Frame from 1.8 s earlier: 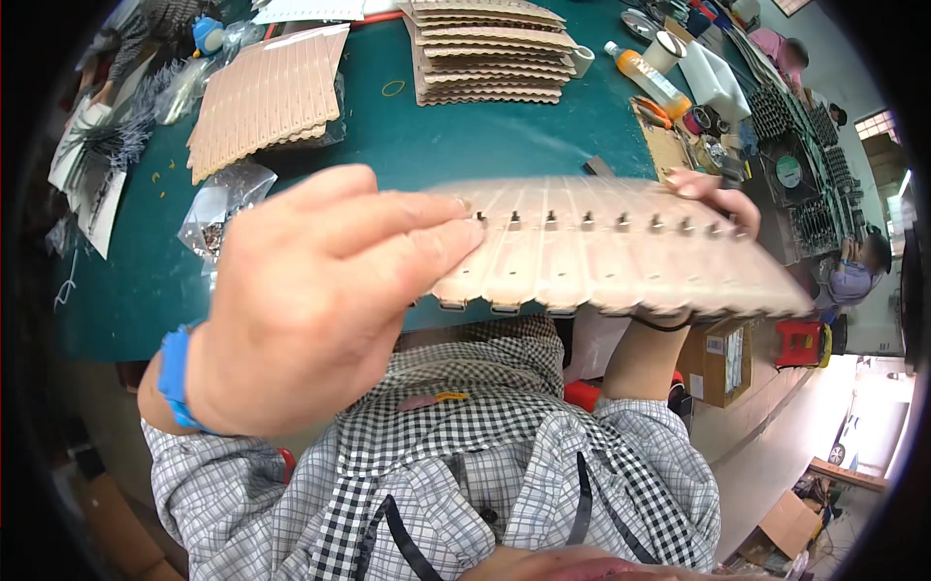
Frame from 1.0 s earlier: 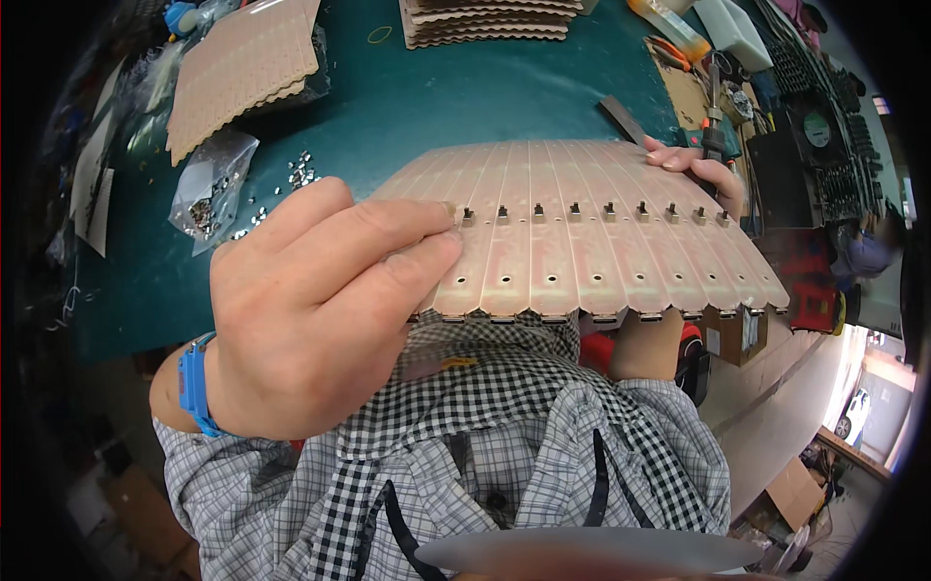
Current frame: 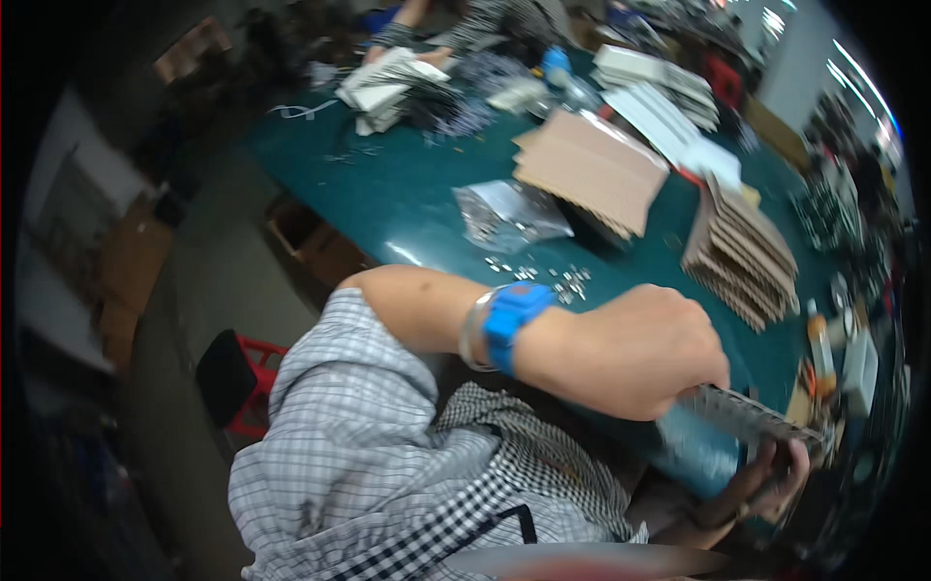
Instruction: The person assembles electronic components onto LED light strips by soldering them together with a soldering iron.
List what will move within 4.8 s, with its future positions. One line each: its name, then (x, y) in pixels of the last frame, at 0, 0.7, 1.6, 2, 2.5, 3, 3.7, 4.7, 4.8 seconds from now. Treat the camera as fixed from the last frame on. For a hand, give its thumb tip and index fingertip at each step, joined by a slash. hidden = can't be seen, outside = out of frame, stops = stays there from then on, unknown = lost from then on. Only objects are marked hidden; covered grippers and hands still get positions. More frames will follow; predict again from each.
LED circuit panel with a full row of switches: (749, 418) (658, 392) (638, 389) (637, 384) (637, 386) stops
soldering iron: (771, 436) (738, 448) (708, 414) (694, 413) (694, 406) (695, 403) (697, 401) (731, 414) (731, 415)
left hand: (680, 371)/(710, 367) (683, 344)/(678, 330) (658, 349)/(654, 342) (661, 352)/(658, 351) (662, 355)/(659, 351) (659, 353)/(656, 356) (660, 351)/(657, 356) (658, 349)/(656, 353) (660, 352)/(659, 343)
right hand: (775, 442)/(797, 439) (727, 420)/(748, 409) (712, 422)/(718, 404) (692, 423)/(703, 412) (692, 414)/(703, 405) (699, 409)/(705, 403) (700, 408)/(708, 403) (722, 407)/(730, 392) (720, 407)/(729, 392)

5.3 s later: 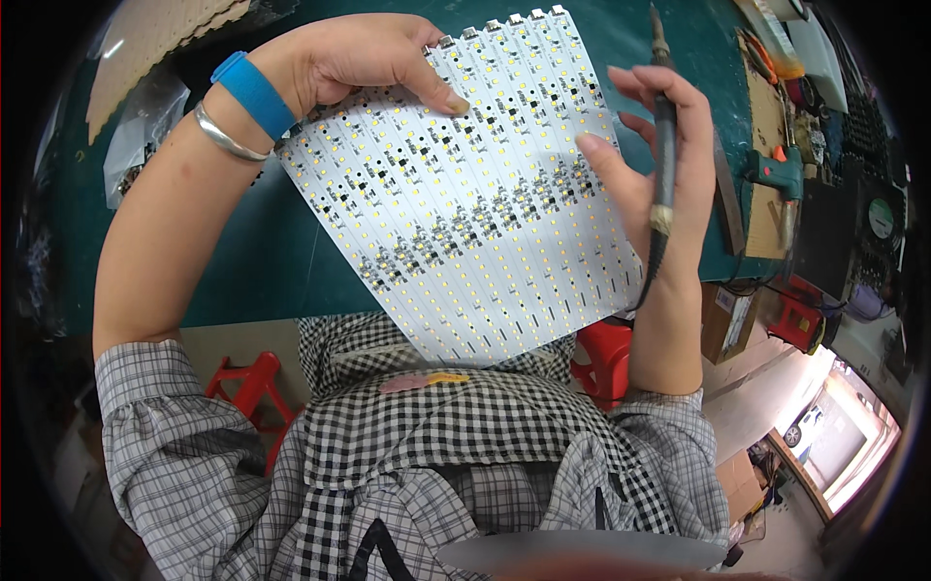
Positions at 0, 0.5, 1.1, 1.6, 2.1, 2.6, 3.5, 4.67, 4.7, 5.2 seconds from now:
LED circuit panel with a full row of switches: (470, 198) (473, 201) (490, 192) (647, 62) (562, 269) (540, 295) (532, 285) (631, 125) (644, 105) (655, 211)
soldering iron: (665, 123) (671, 124) (692, 168) (810, 247) (753, 226) (743, 242) (749, 243) (794, 283) (803, 296) (779, 391)
left hand: (468, 116)/(466, 94) (471, 108)/(466, 95) outside/(416, 1) (312, 67)/(298, 3) (326, 259)/(308, 204) (342, 274)/(320, 236) (337, 248)/(358, 245) (299, 81)/(261, 41) (294, 80)/(245, 32) (592, 175)/(567, 177)
right hand: (592, 129)/(644, 70) (606, 123)/(653, 74) (645, 159)/(678, 134) (794, 180)/(834, 201) (725, 299)/(729, 241) (701, 317)/(711, 254) (712, 325)/(725, 244) (794, 199)/(829, 226) (816, 215)/(850, 250) (788, 334)/(799, 337)

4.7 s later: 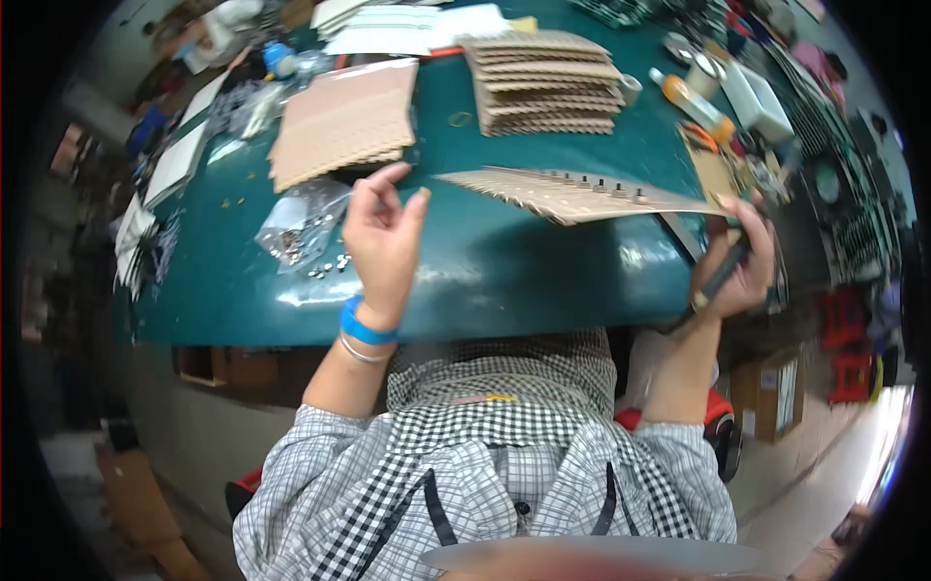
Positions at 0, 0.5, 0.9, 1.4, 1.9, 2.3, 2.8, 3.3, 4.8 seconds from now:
LED circuit panel with a full row of switches: (585, 195) (550, 234) (552, 227) (522, 340) (508, 349) (512, 346) (533, 350) (521, 358) (562, 20)
soldering iron: (733, 257) (696, 286) (716, 263) (644, 252) (651, 258) (652, 257) (652, 259) (687, 255) (661, 232)
left hand: (427, 198)/(407, 169) (551, 222)/(538, 221) (446, 246)/(439, 239) (435, 295)/(429, 280) (430, 292)/(418, 285) (432, 288)/(418, 282) (421, 293)/(409, 284) (409, 290)/(407, 282) (343, 160)/(344, 150)
right hand: (717, 204)/(738, 202) (673, 249)/(673, 242) (695, 290)/(723, 237) (623, 298)/(641, 263) (630, 309)/(648, 268) (631, 303)/(648, 269) (626, 300)/(645, 269) (678, 269)/(676, 247) (683, 74)/(667, 70)

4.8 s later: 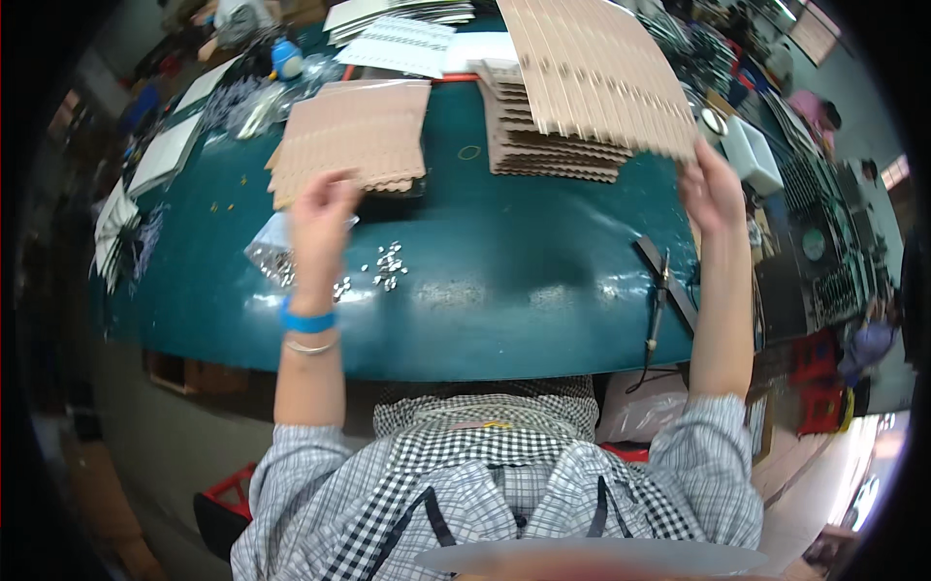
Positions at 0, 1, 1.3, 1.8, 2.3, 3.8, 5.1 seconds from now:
LED circuit panel with a full row of switches: (599, 73) (553, 77) (546, 92) (546, 92) (546, 92) hidden hidden
pink-backed LED circuit panel: (354, 134) (350, 140) (366, 144) (529, 262) (532, 281) stops
small metal switch: hidden hidden hidden hidden hidden (364, 287) (582, 317)
left hand: (357, 181)/(359, 171) (280, 196)/(284, 206) (283, 210)/(288, 217) (468, 348)/(474, 352) (401, 288)/(397, 280) (381, 284)/(375, 275) (478, 311)/(479, 297)
right hand: (700, 139)/(686, 134) (599, 81)/(623, 93) (553, 136)/(542, 142) (616, 311)/(629, 268) (610, 316)/(615, 291) (624, 305)/(625, 301) (586, 319)/(589, 314)

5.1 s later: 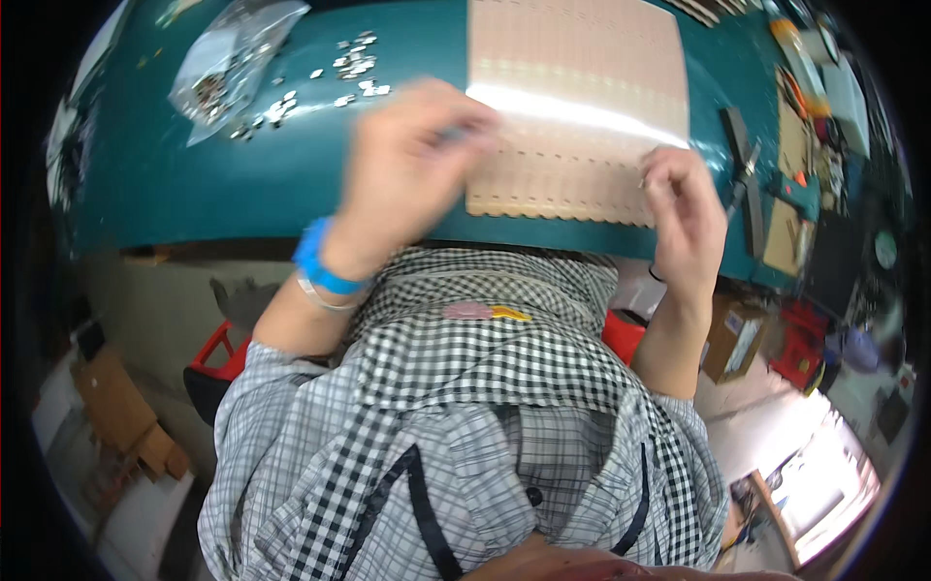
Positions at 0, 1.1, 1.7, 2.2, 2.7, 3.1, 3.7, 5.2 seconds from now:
small metal switch: (643, 182) (665, 177) (678, 179) stops
small metal switch: hidden (503, 141) (571, 203) (665, 165) (657, 164) (651, 164) (669, 176) (669, 176)
small metal switch: hidden hidden hidden (375, 94) (408, 100) (432, 109) (577, 209) (651, 165)
left hand: (488, 139)/(493, 119) (477, 146)/(484, 124) (559, 209)/(560, 201) (363, 97)/(360, 81) (392, 99)/(390, 85) (412, 116)/(414, 97) (554, 204)/(549, 156) (379, 100)/(373, 89)
right hand: (645, 185)/(652, 181) (671, 178)/(679, 173) (572, 212)/(578, 204) (672, 169)/(678, 161) (663, 168)/(669, 160) (657, 166)/(663, 159) (562, 212)/(568, 192) (648, 166)/(652, 158)

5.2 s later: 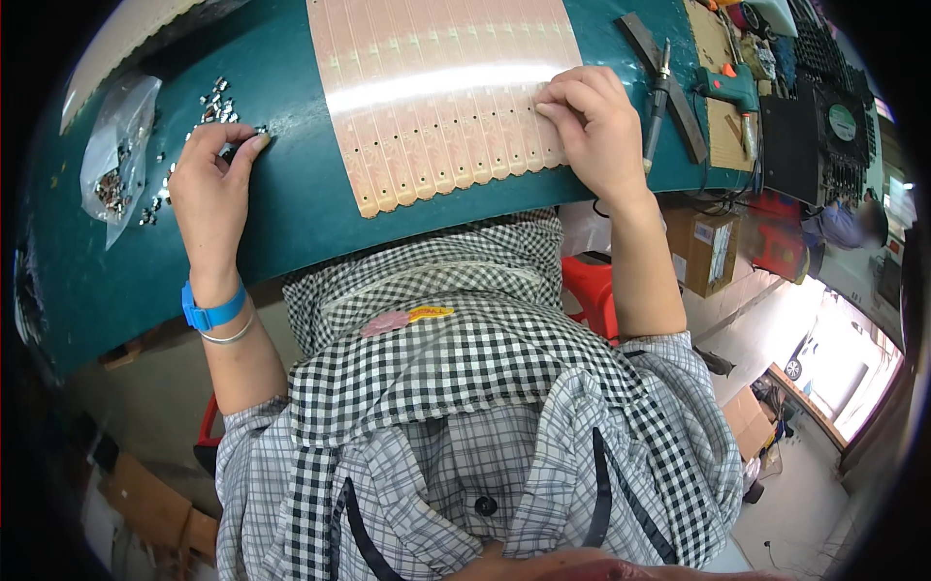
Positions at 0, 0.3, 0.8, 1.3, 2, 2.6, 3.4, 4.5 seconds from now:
small metal switch: (263, 131) (262, 135) (330, 136) (426, 157) (537, 106) (529, 107) hidden hidden
small metal switch: hidden hidden hidden hidden (269, 132) (266, 130) (381, 154) (515, 109)
left hand: (256, 137)/(246, 129) (253, 142)/(244, 132) (317, 135)/(323, 117) (420, 161)/(417, 144) (271, 138)/(258, 124) (260, 132)/(253, 121) (363, 163)/(366, 140) (274, 144)/(266, 133)
right hand: (551, 105)/(552, 95) (573, 105)/(572, 91) (575, 106)/(574, 90) (442, 168)/(444, 159) (554, 102)/(555, 94) (544, 104)/(541, 94) (524, 119)/(523, 102) (527, 108)/(530, 99)

